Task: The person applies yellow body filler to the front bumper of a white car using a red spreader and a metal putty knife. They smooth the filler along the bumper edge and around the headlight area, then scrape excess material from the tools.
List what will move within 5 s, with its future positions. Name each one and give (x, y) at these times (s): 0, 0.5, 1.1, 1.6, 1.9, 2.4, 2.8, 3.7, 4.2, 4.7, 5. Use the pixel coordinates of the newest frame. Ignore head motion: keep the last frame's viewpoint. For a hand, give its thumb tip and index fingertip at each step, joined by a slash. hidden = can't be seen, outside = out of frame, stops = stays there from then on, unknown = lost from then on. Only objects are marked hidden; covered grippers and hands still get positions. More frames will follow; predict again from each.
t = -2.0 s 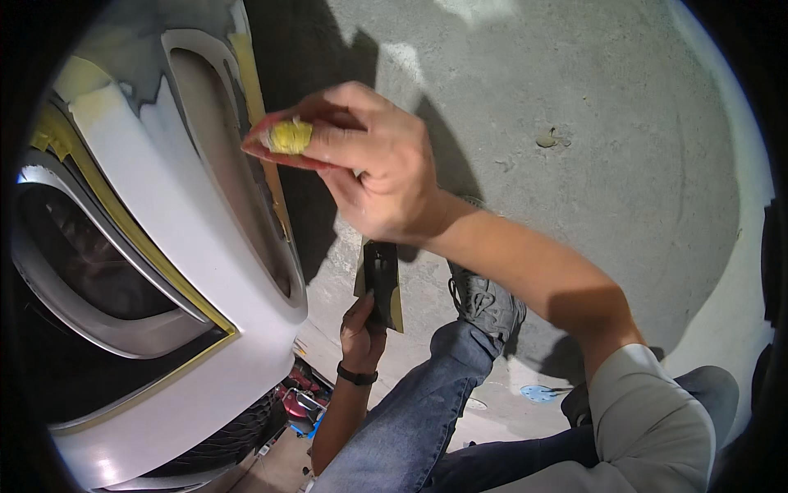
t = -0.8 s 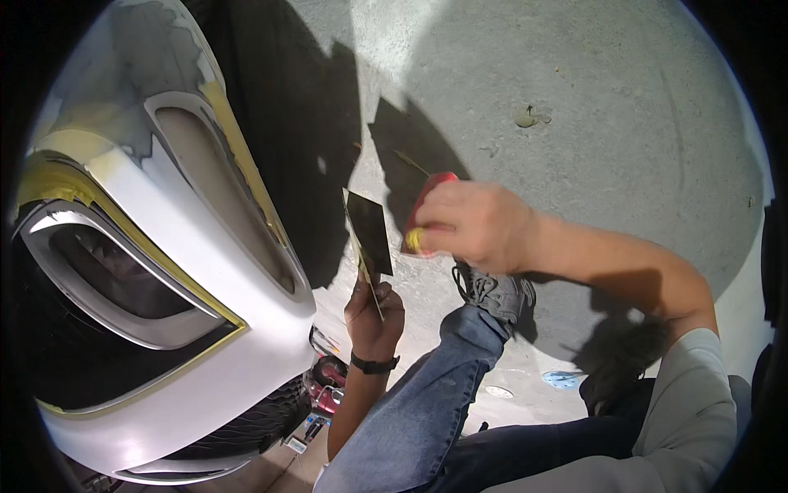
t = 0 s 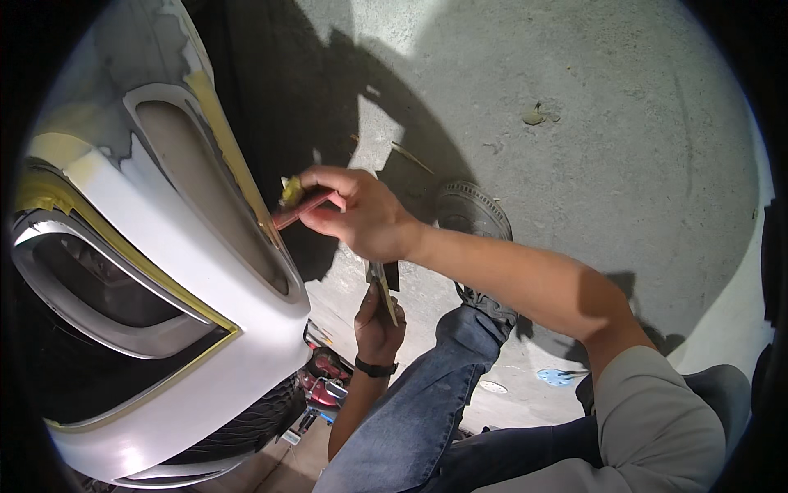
red plastic spreader: (303, 207) (413, 192) (496, 225) (492, 207) (360, 82) (227, 59) (262, 155) (422, 233) (206, 55) (272, 210) (311, 257)
dark metal putty knife: (388, 276) (384, 215) (407, 176) (397, 171) (413, 192) (408, 209) (425, 243) (380, 205) (405, 213) (413, 273) (406, 252)
pale yellowish-gray spreader: (355, 214) (358, 204) (362, 186) (356, 182) (377, 195) (375, 209) (382, 231) hidden hidden hidden hidden
left hand: (371, 290)/(379, 280) (369, 247)/(380, 226) (396, 214)/(407, 183) (387, 210)/(399, 184) (398, 224)/(412, 200) (392, 235)/(405, 214) (394, 241)/(406, 220) (368, 249)/(375, 229) (387, 249)/(394, 228) (386, 261)/(399, 234) (379, 265)/(393, 237)
right hand: (297, 219)/(286, 201) (429, 213)/(417, 183) (494, 238)/(485, 216) (489, 187)/(488, 178) (372, 94)/(380, 74) (236, 71)/(249, 59) (272, 174)/(270, 149) (447, 252)/(425, 238) (216, 64)/(237, 45) (289, 223)/(299, 207) (345, 269)/(338, 250)

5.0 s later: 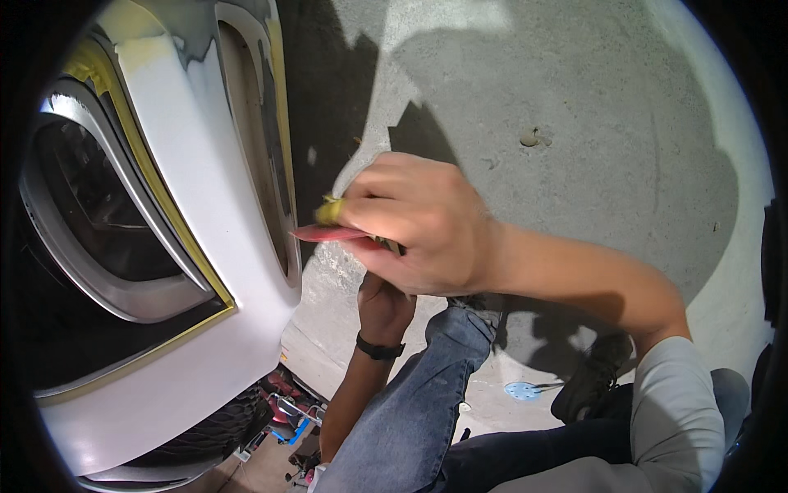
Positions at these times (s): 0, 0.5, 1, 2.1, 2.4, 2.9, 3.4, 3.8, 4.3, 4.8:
red plastic spreader: (330, 233) (381, 113) (321, 129) (405, 147) (303, 36) (290, 21) (302, 164) (340, 57) (310, 12) outside
dark metal putty knife: (397, 254) (388, 218) (396, 241) (373, 239) (373, 253) (372, 262) (378, 280) (372, 262) stops
pale yellowish-gray spreader: hidden hidden hidden (340, 237) (343, 249) (342, 259) (342, 272) (344, 259) stops
left hand: (368, 265)/(385, 239) (369, 258)/(376, 239) (374, 261)/(384, 243) (356, 260)/(365, 248) (358, 275)/(366, 263) stops
right hand: (362, 249)/(360, 228) (398, 134)/(389, 110) (339, 140)/(335, 120) (421, 159)/(401, 146) (324, 51)/(311, 28) (327, 27)/(306, 16) (330, 165)/(306, 154) (350, 77)/(339, 60) (327, 20)/(313, 2) outside

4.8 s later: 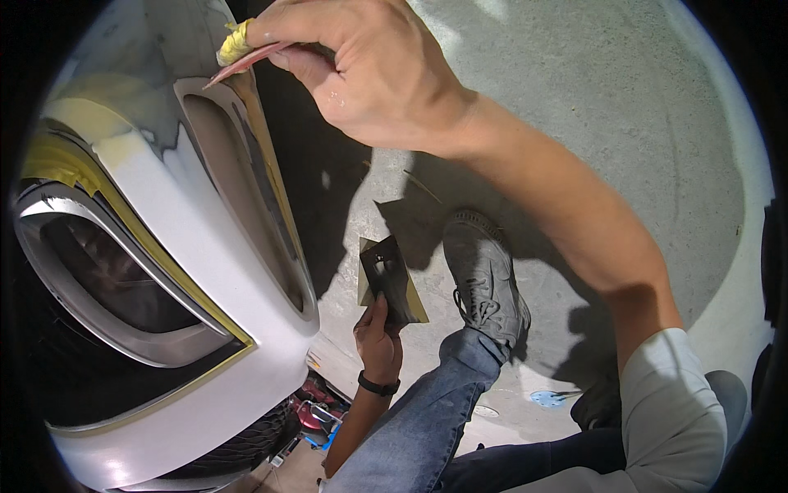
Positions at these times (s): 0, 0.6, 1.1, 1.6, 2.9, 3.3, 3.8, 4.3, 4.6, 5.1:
red plastic spreader: (249, 59) (297, 189) (326, 244) (277, 103) (312, 219) (327, 268) (446, 230) (294, 75) (316, 164) (373, 119)
dark metal putty knife: (392, 280) (396, 293) (398, 301) (392, 280) (401, 310) (400, 312) (373, 249) (392, 267) (392, 275) (398, 275)
pale yellowish-gray spreader: (363, 279) (365, 289) (365, 289) (365, 279) (367, 298) (361, 278) (351, 247) (371, 261) (374, 264) (378, 267)
left hand: (377, 302)/(386, 288) (378, 305)/(386, 291) (379, 303)/(387, 291) (378, 302)/(386, 290) (379, 305)/(389, 294) (380, 303)/(386, 290) (358, 290)/(368, 276) (376, 302)/(383, 287) (376, 306)/(385, 293) (385, 298)/(392, 287)
right hand: (286, 50)/(250, 44) (320, 192)/(299, 183) (353, 224)/(324, 216) (299, 96)/(279, 89) (332, 236)/(314, 235) (352, 258)/(327, 259) (442, 274)/(434, 266) (295, 93)/(286, 70) (308, 179)/(297, 155) (359, 139)/(355, 100)

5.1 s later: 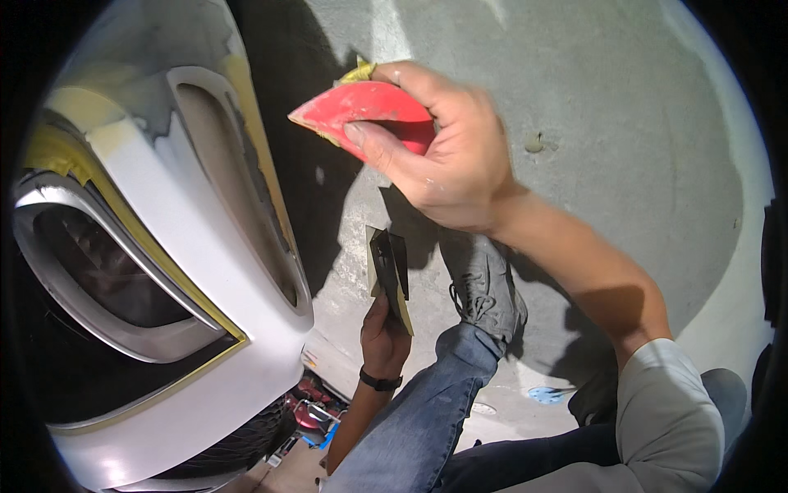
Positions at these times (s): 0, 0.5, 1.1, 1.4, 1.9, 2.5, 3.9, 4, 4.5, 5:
red plastic spreader: (362, 113) (266, 46) (300, 245) (339, 277) (430, 241) (262, 45) (739, 294) hidden hidden hidden
dark metal putty knife: (392, 271) (395, 268) (401, 320) (396, 295) (386, 242) (398, 253) (725, 165) hidden hidden hidden
pale yellowish-gray spreader: (372, 264) (376, 259) hidden hidden hidden (376, 245) hidden hidden hidden hidden
left hand: (379, 295)/(386, 283) (380, 292)/(389, 278) (379, 299)/(390, 284) (373, 297)/(385, 280) (369, 287)/(378, 271) (379, 287)/(392, 271) (617, 292)/(677, 177) unknown
right hand: (348, 133)/(344, 95) (258, 52)/(266, 47) (318, 258)/(315, 236) (369, 289)/(359, 269) (444, 246)/(434, 230) (262, 62)/(284, 67) unknown

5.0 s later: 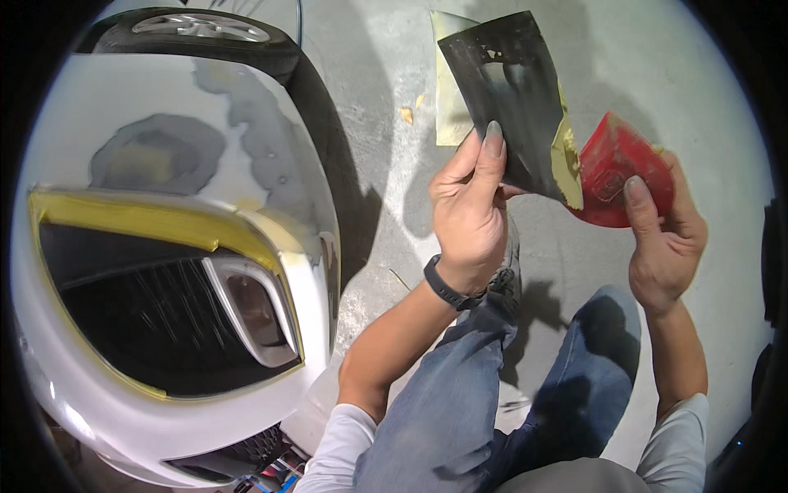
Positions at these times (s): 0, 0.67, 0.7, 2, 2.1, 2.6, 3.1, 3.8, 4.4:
red plastic spreader: (618, 173) (520, 232) (534, 213) (532, 149) (531, 171) stops
dark metal putty knife: (515, 105) (449, 151) (454, 155) (506, 215) (505, 219) (449, 216) (422, 239) (411, 296) (417, 247)
pale yellowish-gray spreader: (451, 92) (409, 151) (412, 152) (470, 170) (468, 172) (490, 170) (459, 196) (336, 187) (335, 209)
left hand: (480, 139)/(504, 120) (438, 179)/(453, 164) (441, 180)/(456, 166) (471, 230)/(480, 210) (472, 235)/(480, 215) (422, 228)/(422, 208) (401, 241)/(410, 238) (390, 280)/(403, 282) (389, 280)/(398, 286)
right hand: (606, 199)/(602, 169) (530, 221)/(520, 203) (535, 215)/(527, 197) (527, 167)/(508, 148) (512, 165)/(488, 155) (495, 172)/(496, 141) (464, 203)/(457, 179) (351, 179)/(339, 170) (348, 204)/(334, 196)

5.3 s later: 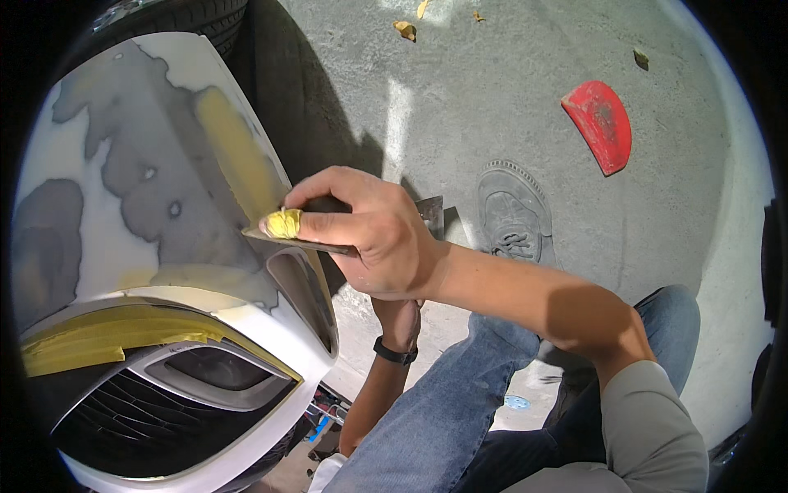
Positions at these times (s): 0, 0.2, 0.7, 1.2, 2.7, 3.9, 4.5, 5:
dark metal putty knife: (430, 217) (424, 270) (417, 248) (425, 231) (423, 238) (422, 276) (427, 219) (413, 244)
pale yellowish-gray spreader: (295, 238) (285, 159) (237, 101) (300, 240) (305, 249) (260, 182) (306, 262) (224, 53)
left hand: (401, 263)/(405, 265) (399, 260)/(411, 260) (394, 251)/(409, 256) (408, 280)/(395, 255) (407, 284)/(409, 268) (394, 255)/(402, 253) (397, 278)/(407, 272) (389, 252)/(403, 252)
right hand: (313, 228)/(286, 226) (307, 153)/(283, 154) (266, 95)/(228, 95) (300, 254)/(268, 255) (310, 270)/(279, 271) (276, 178)/(245, 173) (326, 252)/(295, 256) (251, 59)/(208, 53)

